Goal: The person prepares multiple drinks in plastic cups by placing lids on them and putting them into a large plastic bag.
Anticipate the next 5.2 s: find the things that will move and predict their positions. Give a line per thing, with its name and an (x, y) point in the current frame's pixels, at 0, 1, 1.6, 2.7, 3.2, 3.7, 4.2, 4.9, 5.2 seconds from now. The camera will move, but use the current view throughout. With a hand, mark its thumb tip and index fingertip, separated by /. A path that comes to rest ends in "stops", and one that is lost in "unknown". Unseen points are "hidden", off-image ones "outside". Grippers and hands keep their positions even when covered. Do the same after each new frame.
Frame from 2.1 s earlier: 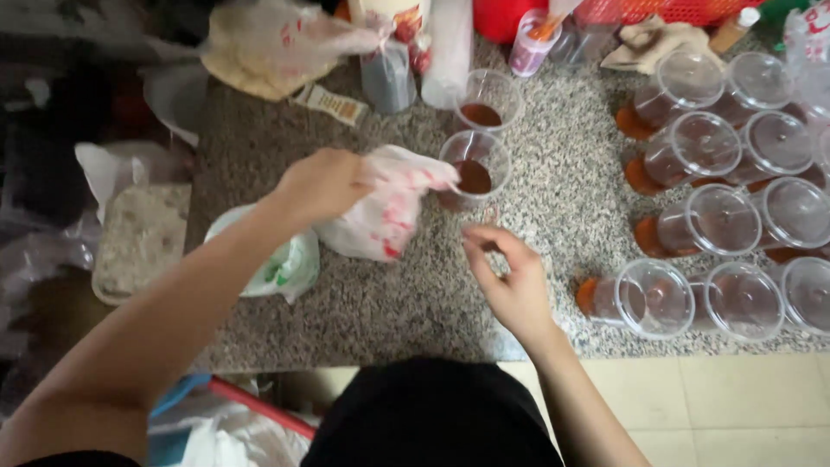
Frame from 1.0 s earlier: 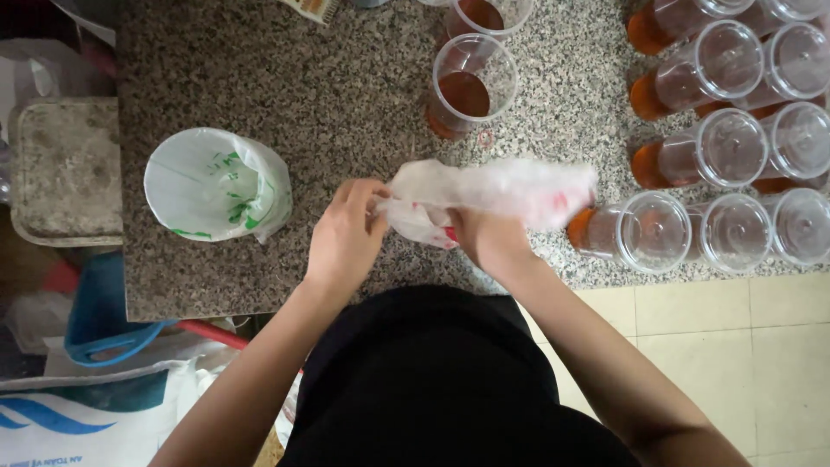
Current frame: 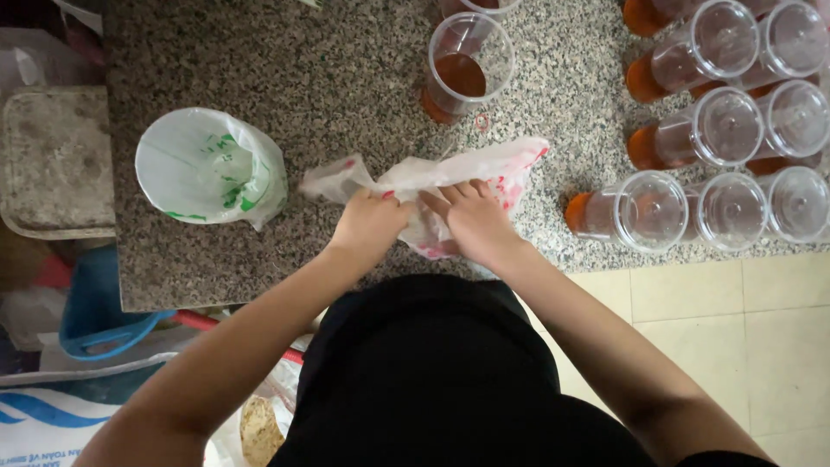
white plastic bag with red print: (441, 192) (441, 177) (431, 188) (463, 189) stops
clear plastic lid: hidden hidden (423, 181) (604, 126) (623, 124) (540, 95) (516, 45) (503, 40) (500, 40)
clear plastic lid: hidden hidden hidden hidden (501, 146) (449, 159) (416, 192) stops
clear plastic lid: hidden hidden hidden hidden (483, 98) (418, 32) stops
left hand: (400, 215)/(397, 220) (410, 205)/(401, 202) (381, 212)/(381, 200) (559, 192)/(556, 166) (510, 146)/(479, 80) (409, 169)/(422, 134) (382, 142)/(390, 134) (375, 150)/(390, 148) (383, 149)/(396, 150)
right hand: (440, 251)/(425, 195) (432, 215)/(431, 211) (471, 186)/(463, 190) (581, 145)/(599, 71) (653, 96)/(596, 59) (500, 123)/(512, 64) (479, 86)/outside (460, 59)/(493, 7) (453, 59)/(486, 12)

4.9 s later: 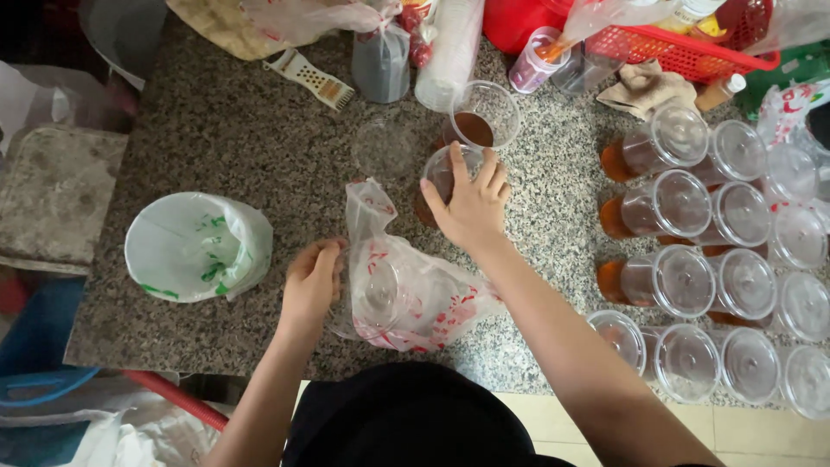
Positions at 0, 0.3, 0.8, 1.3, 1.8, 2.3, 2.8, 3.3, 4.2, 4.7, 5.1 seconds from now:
clear plastic cup of tea: (445, 187) (443, 185) (458, 188) (461, 188) (462, 193) (460, 192) (499, 195) (578, 242) (602, 248) stops
clear plastic lid: (456, 176) (454, 175) (470, 181) (475, 180) (477, 187) (474, 185) (522, 186) (601, 238) (612, 249) stops
clear plastic lid: (357, 292) (360, 290) (367, 293) (410, 262) (430, 234) (421, 234) (413, 256) (420, 266) (423, 269) (437, 239) (492, 106)
left hand: (330, 247)/(347, 247) (339, 247)/(353, 248) (346, 241)/(357, 247) (404, 228)/(409, 218) (433, 191)/(431, 196) (432, 190)/(426, 199) (408, 218)/(401, 216) (411, 238)/(416, 231) (402, 243)/(409, 238) (401, 200)/(403, 199) (393, 176)/(402, 171)
right hand: (421, 182)/(457, 145) (416, 180)/(451, 146) (443, 213)/(484, 151) (435, 212)/(485, 149) (443, 183)/(476, 151) (435, 194)/(465, 151) (469, 211)/(521, 157) (549, 246)/(610, 208) (535, 230)/(576, 203) (399, 293)/(429, 191) (458, 143)/(506, 81)

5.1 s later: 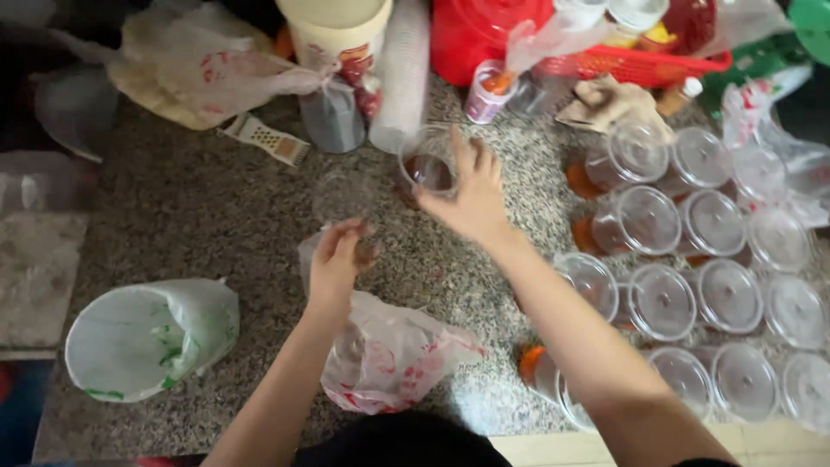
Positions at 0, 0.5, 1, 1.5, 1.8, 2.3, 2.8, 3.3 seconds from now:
clear plastic cup of tea: (429, 167) (416, 157) (418, 155) (419, 152) (417, 153) (417, 166) (540, 193) (594, 200)
clear plastic lid: (434, 158) (423, 139) (424, 138) (425, 139) (424, 142) (425, 157) (553, 185) (604, 195)
clear plastic lid: (345, 198) (345, 198) (345, 198) (345, 198) (345, 198) (345, 198) (343, 212) (387, 178)
left hand: (351, 234)/(361, 226) (394, 159)/(401, 162) (401, 141)/(405, 157) (391, 154)/(405, 171) (390, 171)/(412, 179) (383, 188)/(404, 196) (329, 220)/(299, 204) (349, 183)/(349, 174)
right hand: (410, 195)/(450, 128) (398, 149)/(417, 115) (402, 156)/(409, 115) (397, 168)/(410, 116) (394, 178)/(413, 112) (396, 195)/(429, 122) (514, 215)/(550, 151) (499, 209)/(533, 159)

